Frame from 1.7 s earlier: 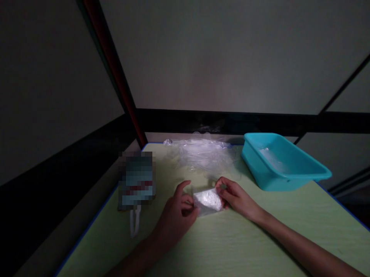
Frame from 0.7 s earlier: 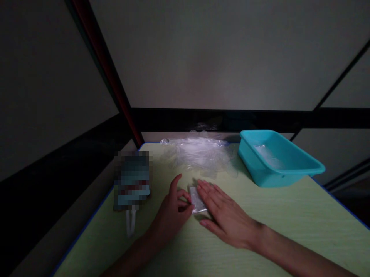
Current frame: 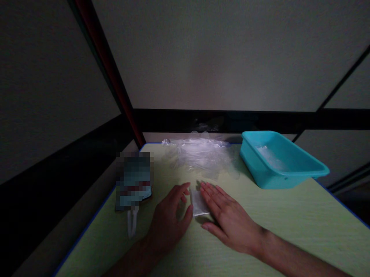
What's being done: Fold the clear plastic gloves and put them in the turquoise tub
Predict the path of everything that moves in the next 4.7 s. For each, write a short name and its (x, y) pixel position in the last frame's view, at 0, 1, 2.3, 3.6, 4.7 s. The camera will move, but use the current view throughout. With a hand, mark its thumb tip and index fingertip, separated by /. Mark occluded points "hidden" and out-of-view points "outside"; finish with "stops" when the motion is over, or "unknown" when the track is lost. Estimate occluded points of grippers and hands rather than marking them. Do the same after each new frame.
folded clear plastic glove: (200, 202) (203, 204) (205, 203) (205, 200) (206, 207)
left hand: (189, 204)/(191, 185) (210, 235)/(206, 198) (211, 233)/(207, 200) (203, 225)/(205, 199) (201, 205)/(201, 207)
right hand: (202, 228)/(199, 192) (201, 231)/(200, 193) (201, 228)/(201, 192) (212, 214)/(203, 209) (211, 202)/(212, 196)

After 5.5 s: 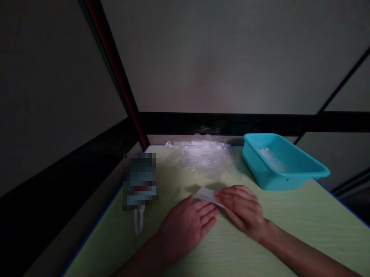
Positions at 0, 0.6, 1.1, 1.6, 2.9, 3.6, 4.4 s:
folded clear plastic glove: (209, 196) (204, 206) (210, 221) (212, 225) (273, 153) (291, 140) (260, 177)
left hand: (207, 205)/(215, 199) (201, 202)/(207, 188) (204, 201)/(211, 195) (208, 203)/(218, 200) (258, 173)/(256, 175) (259, 151)/(258, 152) unknown
right hand: (224, 207)/(215, 204) (227, 200)/(220, 193) (216, 209)/(213, 191) (213, 218)/(206, 216) (269, 144)/(261, 145) (296, 129)/(283, 132) (271, 171)/(257, 182)

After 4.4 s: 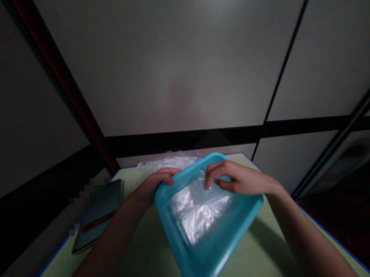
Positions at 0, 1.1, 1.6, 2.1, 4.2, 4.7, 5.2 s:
folded clear plastic glove: (207, 189) (207, 188) (206, 187) (227, 160) stops
turquoise plastic tub: hidden (202, 214) (202, 216) (206, 177) (232, 164) stops
right hand: (217, 182)/(204, 194) (219, 192)/(212, 202) (220, 201)/(213, 208) (235, 154)/(231, 149) (239, 154)/(238, 150) (213, 156)/(208, 154) (183, 195)/(183, 181)

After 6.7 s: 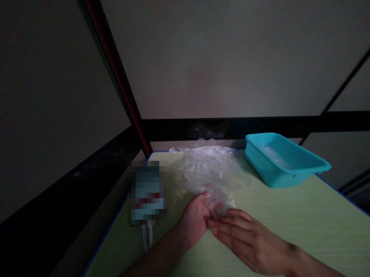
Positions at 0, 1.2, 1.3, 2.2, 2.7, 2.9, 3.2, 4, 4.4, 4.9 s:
loose clear plastic glove: (213, 189) (218, 222) (219, 223) (233, 241) (231, 237) (231, 240) (240, 260) (234, 247) (240, 247) (254, 238)
left hand: (211, 193)/(215, 188) (229, 208)/(227, 210) (227, 206)/(225, 212) (240, 236)/(241, 233) (239, 233)/(236, 232) (240, 240)/(243, 229) outside (241, 257)/(243, 246) (240, 255)/(242, 234) (221, 227)/(221, 197)
right hand: (231, 247)/(210, 234) (235, 214)/(223, 203) (236, 211)/(224, 208) (237, 185)/(229, 186) (223, 186)/(217, 168) (238, 202)/(231, 178) (231, 213)/(219, 191) (243, 217)/(228, 198) (250, 232)/(234, 195) (283, 226)/(260, 201)

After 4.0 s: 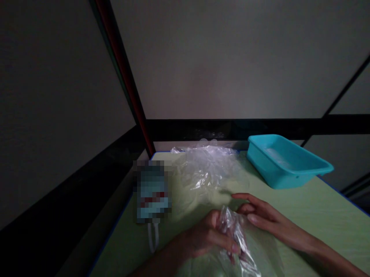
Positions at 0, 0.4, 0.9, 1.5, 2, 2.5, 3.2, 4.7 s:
loose clear plastic glove: (238, 245) (245, 245) (258, 236) (262, 240) (260, 245) (256, 235) (262, 240) (255, 221)
left hand: (246, 254)/(247, 244) (245, 252)/(247, 232) (225, 225)/(225, 196) (214, 190)/(235, 201) (239, 222)/(234, 205) (227, 211)/(221, 201) (225, 209)/(230, 199) (227, 215)/(228, 187)
right hand: (247, 215)/(231, 197) (254, 230)/(237, 195) (286, 224)/(263, 201) (291, 242)/(254, 207) (290, 244)/(251, 210) (295, 189)/(263, 175) (275, 211)/(275, 212) (329, 212)/(292, 209)

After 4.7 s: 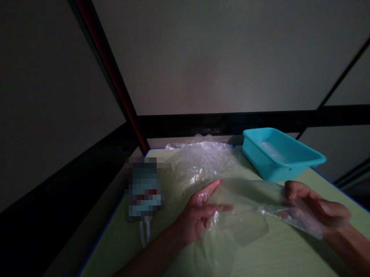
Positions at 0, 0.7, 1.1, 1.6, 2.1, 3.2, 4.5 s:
loose clear plastic glove: (247, 215) (231, 210) (235, 217) (247, 233) (241, 231) (232, 227) (219, 228)
left hand: (219, 210)/(221, 183) (215, 204)/(210, 177) (218, 209)/(216, 176) (219, 236)/(232, 190) (205, 189)/(228, 187) (202, 193)/(198, 173) (219, 208)/(217, 188)
right hand: (320, 204)/(283, 202) (294, 214)/(260, 191) (308, 215)/(261, 196) (290, 217)/(264, 206) (263, 201)/(254, 196) (256, 186)/(248, 173) (342, 265)/(265, 223)

